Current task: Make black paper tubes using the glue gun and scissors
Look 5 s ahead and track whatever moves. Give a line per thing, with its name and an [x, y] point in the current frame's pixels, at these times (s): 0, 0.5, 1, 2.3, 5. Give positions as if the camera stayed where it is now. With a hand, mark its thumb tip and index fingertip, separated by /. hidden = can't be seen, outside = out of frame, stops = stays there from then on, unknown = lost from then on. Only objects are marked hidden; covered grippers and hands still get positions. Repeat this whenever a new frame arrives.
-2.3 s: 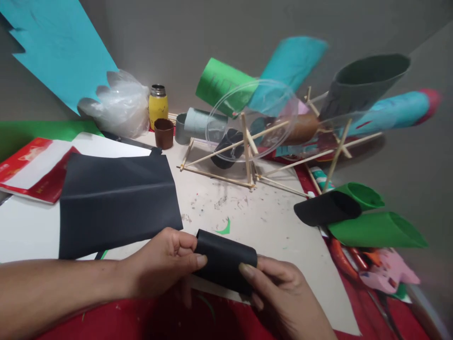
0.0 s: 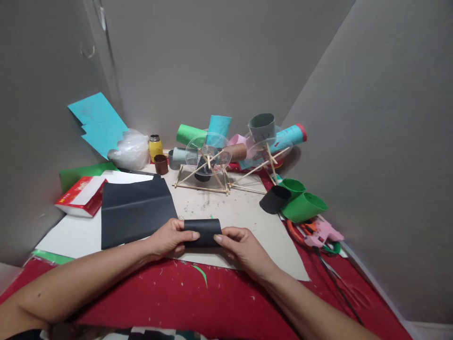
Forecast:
left hand: [200, 234]/[191, 241] [196, 223]/[190, 237] [199, 232]/[192, 245] [200, 226]/[196, 240] [199, 232]/[196, 244]
right hand: [214, 235]/[223, 248] [216, 234]/[223, 247] [216, 235]/[221, 246] [335, 253]/[335, 252] unknown

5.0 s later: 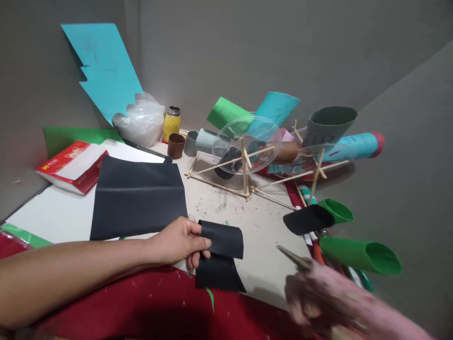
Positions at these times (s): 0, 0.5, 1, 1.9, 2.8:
pink hot glue gun: hidden hidden [261, 277] [248, 276] [250, 276]
left hand: [215, 245]/[208, 257] [220, 242]/[211, 255] [217, 246]/[212, 255] [214, 254]/[215, 256] [214, 253]/[213, 254]

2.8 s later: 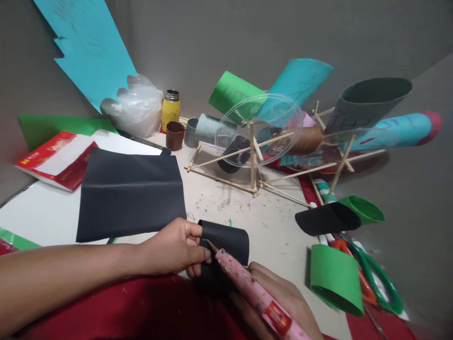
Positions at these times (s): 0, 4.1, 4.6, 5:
left hand: [213, 259]/[212, 261] [217, 252]/[211, 256] stops

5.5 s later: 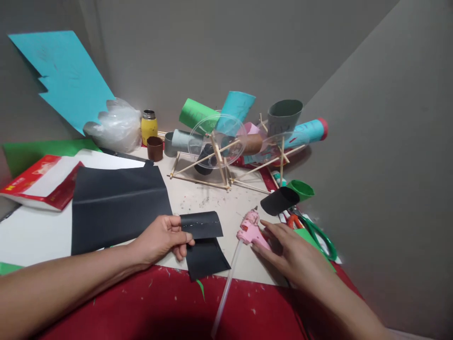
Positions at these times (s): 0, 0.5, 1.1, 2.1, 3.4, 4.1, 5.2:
rolled black paper tube: [203, 238] [202, 238] [203, 234] [208, 235] [211, 237] stops
left hand: [197, 236]/[192, 242] [195, 235]/[191, 240] [198, 240]/[190, 241] [194, 249]/[202, 245] [197, 255]/[206, 250] [199, 259]/[207, 252] [204, 242]/[194, 262]
right hand: [256, 241]/[257, 223] [237, 263]/[215, 251] [231, 250]/[233, 254] [227, 237]/[233, 243] [227, 237]/[232, 240] [232, 234]/[236, 240] [227, 240]/[228, 249]

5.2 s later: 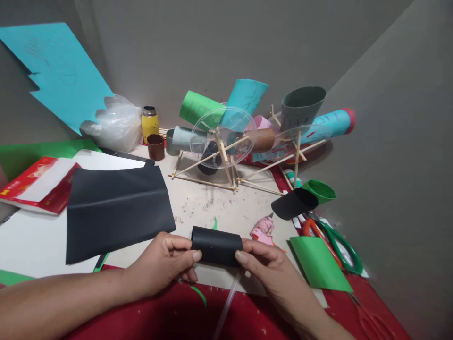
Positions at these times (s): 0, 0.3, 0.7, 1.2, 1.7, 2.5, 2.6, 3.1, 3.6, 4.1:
rolled black paper tube: [217, 246] [218, 247] [218, 248] [217, 247] [216, 249] [215, 249] [215, 248] [219, 250] [236, 248] [224, 280]
left hand: [205, 254]/[195, 275] [206, 254]/[197, 271] [206, 252]/[194, 270] [210, 257]/[207, 261] [210, 257]/[207, 270] [210, 259]/[209, 261] [209, 257]/[205, 263] [207, 252]/[197, 263] [191, 230]/[193, 219] [201, 271]/[212, 251]
right hand: [233, 252]/[233, 262] [231, 255]/[229, 262] [231, 259]/[237, 272] [230, 260]/[234, 272] [228, 263]/[229, 272] [229, 261]/[233, 272] [230, 262]/[233, 272] [236, 260]/[244, 278] [258, 242]/[259, 248] [241, 257]/[247, 271]

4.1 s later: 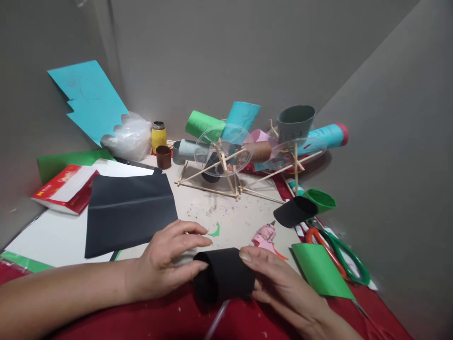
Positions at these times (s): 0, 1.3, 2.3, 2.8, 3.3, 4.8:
rolled black paper tube: [224, 274] [247, 256] [220, 256] [221, 258] [217, 266] [181, 252]
left hand: [203, 264]/[213, 245] [200, 241]/[203, 222] [189, 229]/[194, 219] [213, 286]/[235, 275] [212, 299]/[214, 289] [168, 240]/[170, 244]
right hand: [240, 255]/[246, 270] [259, 257]/[258, 267] [262, 234]/[262, 251] [229, 258]/[233, 255] [232, 250]/[234, 259] [204, 233]/[205, 247]

